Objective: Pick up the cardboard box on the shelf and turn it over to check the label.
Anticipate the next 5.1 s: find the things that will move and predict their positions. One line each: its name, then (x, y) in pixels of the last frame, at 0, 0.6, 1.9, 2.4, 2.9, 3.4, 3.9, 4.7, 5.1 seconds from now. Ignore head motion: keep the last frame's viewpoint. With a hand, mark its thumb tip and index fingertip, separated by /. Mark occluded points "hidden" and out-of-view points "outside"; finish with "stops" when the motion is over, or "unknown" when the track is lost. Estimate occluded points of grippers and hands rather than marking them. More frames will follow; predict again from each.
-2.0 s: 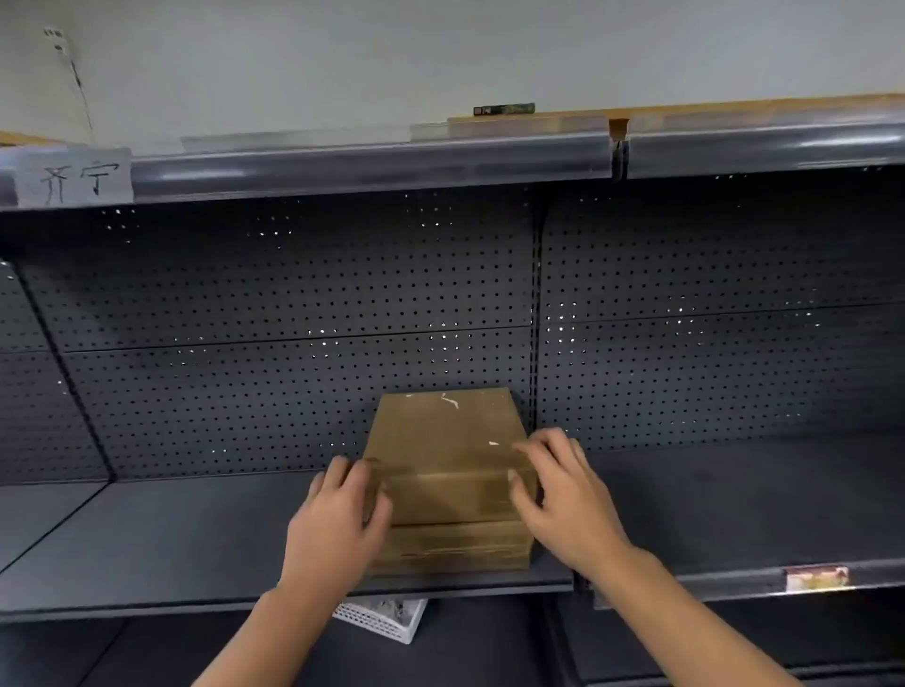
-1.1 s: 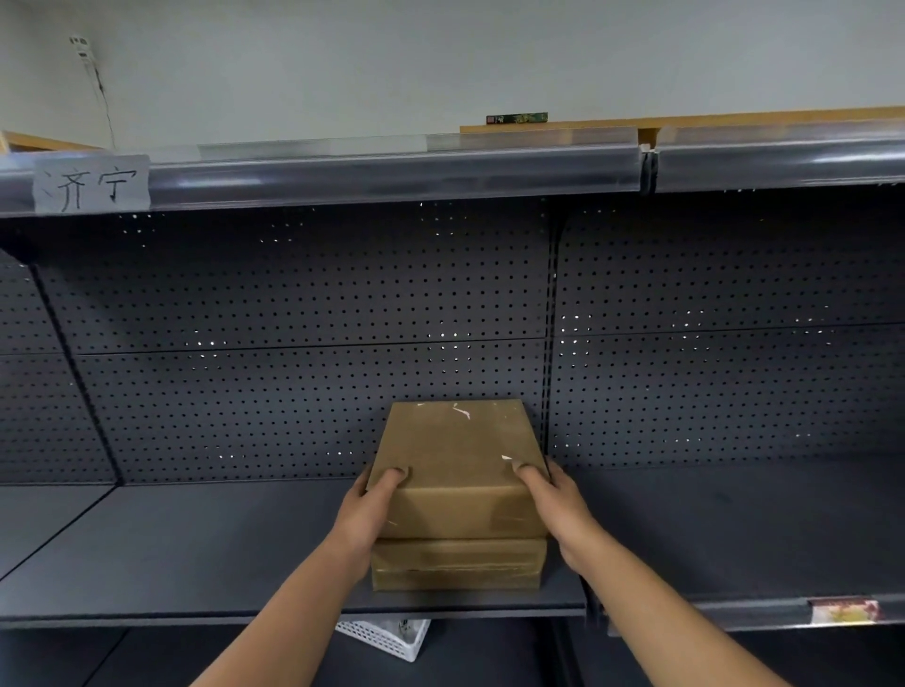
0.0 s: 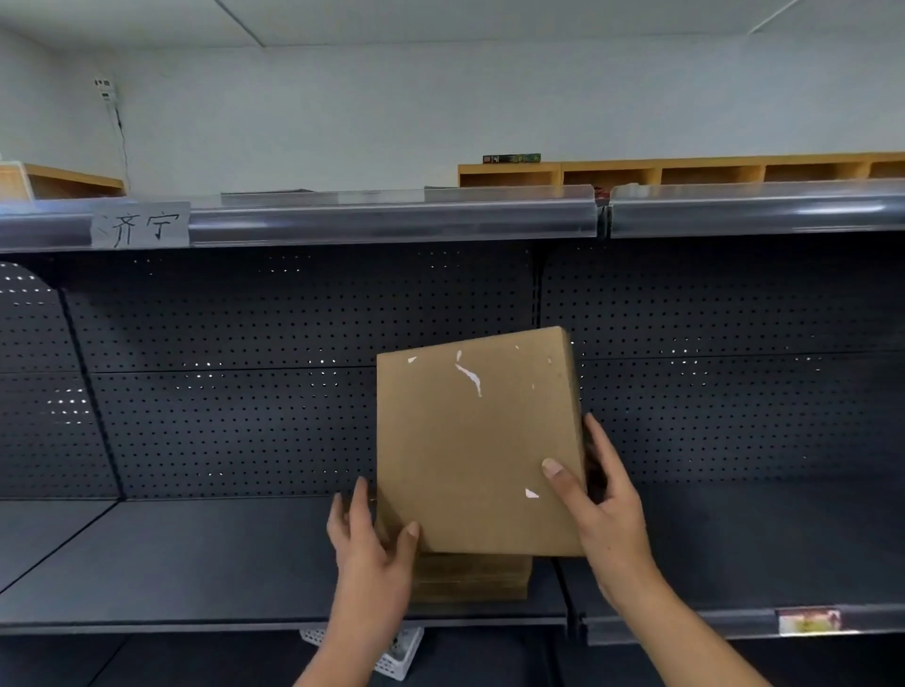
cardboard box labeled 汶上: (479, 446) (468, 431) (494, 409) (490, 405) (480, 427) (512, 424) (507, 436) (526, 414) (517, 422)
left hand: (415, 523)/(366, 474) (490, 493)/(426, 443) (388, 456)/(383, 431) (485, 473)/(426, 448) (411, 430)/(375, 410) (385, 426)/(406, 417) (408, 462)/(354, 425) (385, 467)/(387, 415) (385, 469)/(387, 418)
right hand: (547, 467)/(583, 414) (501, 563)/(484, 454) (585, 447)/(597, 411) (569, 476)/(590, 444) (583, 460)/(626, 426) (604, 458)/(601, 413) (621, 446)/(592, 421) (676, 459)/(648, 406) (659, 450)/(643, 415)

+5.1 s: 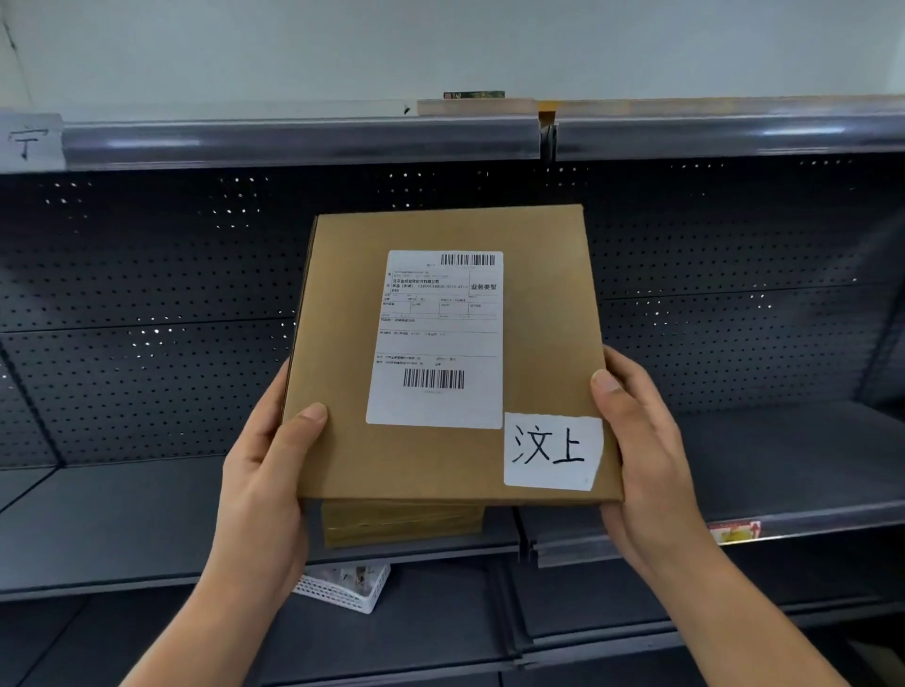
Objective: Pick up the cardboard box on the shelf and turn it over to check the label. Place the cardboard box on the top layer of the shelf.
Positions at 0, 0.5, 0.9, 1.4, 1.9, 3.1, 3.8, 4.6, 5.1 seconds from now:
cardboard box labeled 汶上: (452, 357) (466, 372) (489, 367) (608, 358) (781, 332) (881, 29) (764, 119) (787, 118) (804, 86)
left hand: (315, 412)/(317, 360) (345, 382)/(335, 346) (359, 384)/(345, 339) (498, 365)/(479, 319) (763, 323)/(724, 271) outside outside/(797, 65) (881, 10)/(817, 13) outside/(901, 71)
right hand: (596, 378)/(583, 345) (559, 367)/(550, 351) (559, 387)/(543, 358) (752, 380)/(739, 343) outside outside outside outside outside

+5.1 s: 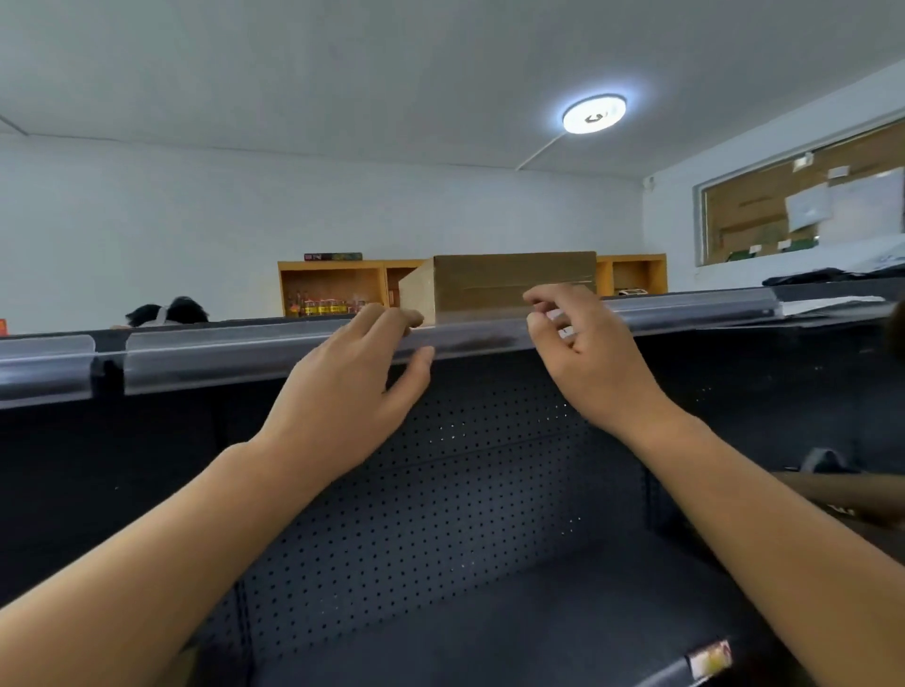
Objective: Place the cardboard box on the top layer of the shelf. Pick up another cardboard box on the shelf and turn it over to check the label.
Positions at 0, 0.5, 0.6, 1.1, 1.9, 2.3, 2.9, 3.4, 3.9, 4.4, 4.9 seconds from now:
cardboard box labeled 济宁: (178, 669) (178, 669) (178, 669) (178, 669) outside outside (96, 659) (104, 656) (109, 646) (48, 654) (43, 653)
left hand: (433, 347)/(424, 311) (224, 513)/(239, 464) (173, 546)/(193, 495) outside outside outside outside outside outside outside outside
right hand: (533, 314)/(523, 295) (422, 478)/(412, 439) (389, 503)/(382, 463) (197, 625)/(208, 580) outside outside outside/(95, 681) outside/(123, 680) outside/(77, 681) outside outside

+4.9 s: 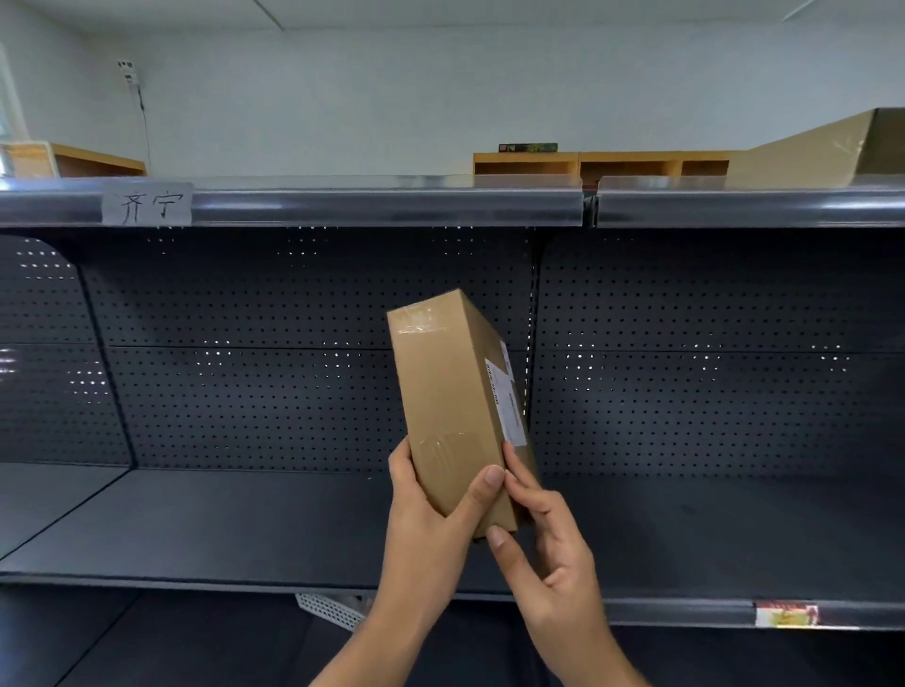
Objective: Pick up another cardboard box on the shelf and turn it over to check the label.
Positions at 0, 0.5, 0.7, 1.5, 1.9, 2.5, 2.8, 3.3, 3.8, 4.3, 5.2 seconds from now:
cardboard box labeled 济宁: (460, 411) (504, 421) (501, 421) (517, 401) (519, 385) (518, 394) (511, 393) (520, 396) (520, 382) (514, 388) (477, 435)
left hand: (500, 473)/(438, 428) (493, 448)/(455, 436) (461, 434)/(438, 429) (418, 397)/(437, 397) (426, 427)/(384, 430) (462, 420)/(405, 396) (438, 398)/(413, 374) (425, 397)/(430, 368) (398, 397)/(417, 359) (384, 399)/(403, 360) (375, 431)/(389, 411)
right hand: (492, 530)/(497, 474) (495, 539)/(475, 496) (574, 492)/(556, 468) (594, 449)/(615, 406) (593, 436)/(622, 397) (572, 468)/(618, 433) (612, 448)/(630, 405) (619, 435)/(616, 399) (658, 432)/(646, 383) (658, 444)/(649, 389) (575, 421)/(565, 405)

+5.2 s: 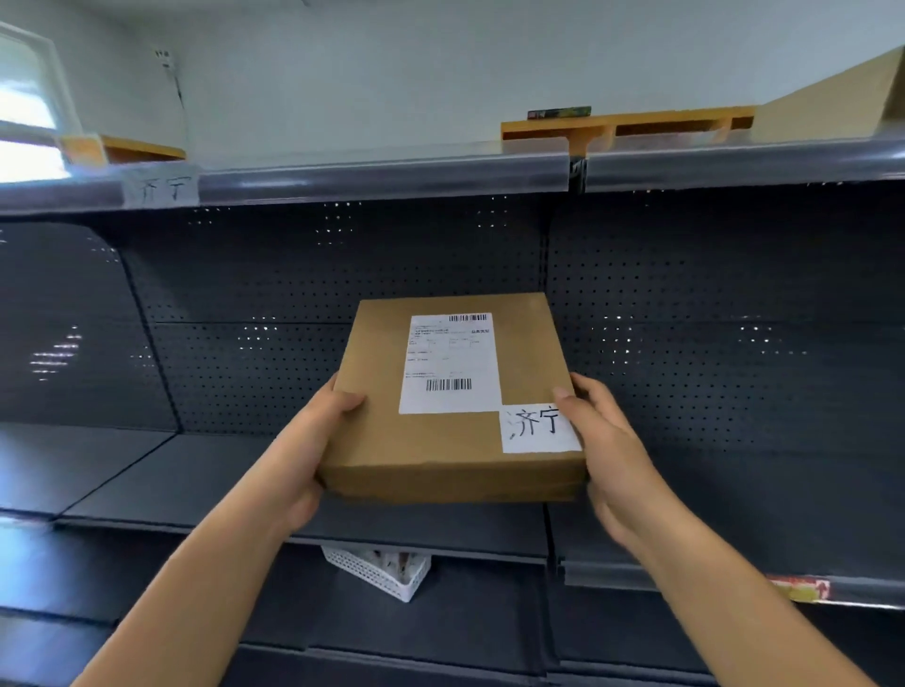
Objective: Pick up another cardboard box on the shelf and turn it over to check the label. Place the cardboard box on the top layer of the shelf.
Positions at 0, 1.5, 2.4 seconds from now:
cardboard box labeled 济宁: (452, 397) outside (167, 118)
left hand: (362, 393)/(378, 376) outside (85, 83)/(89, 98)
right hand: (557, 386)/(549, 372) outside (220, 69)/(245, 96)

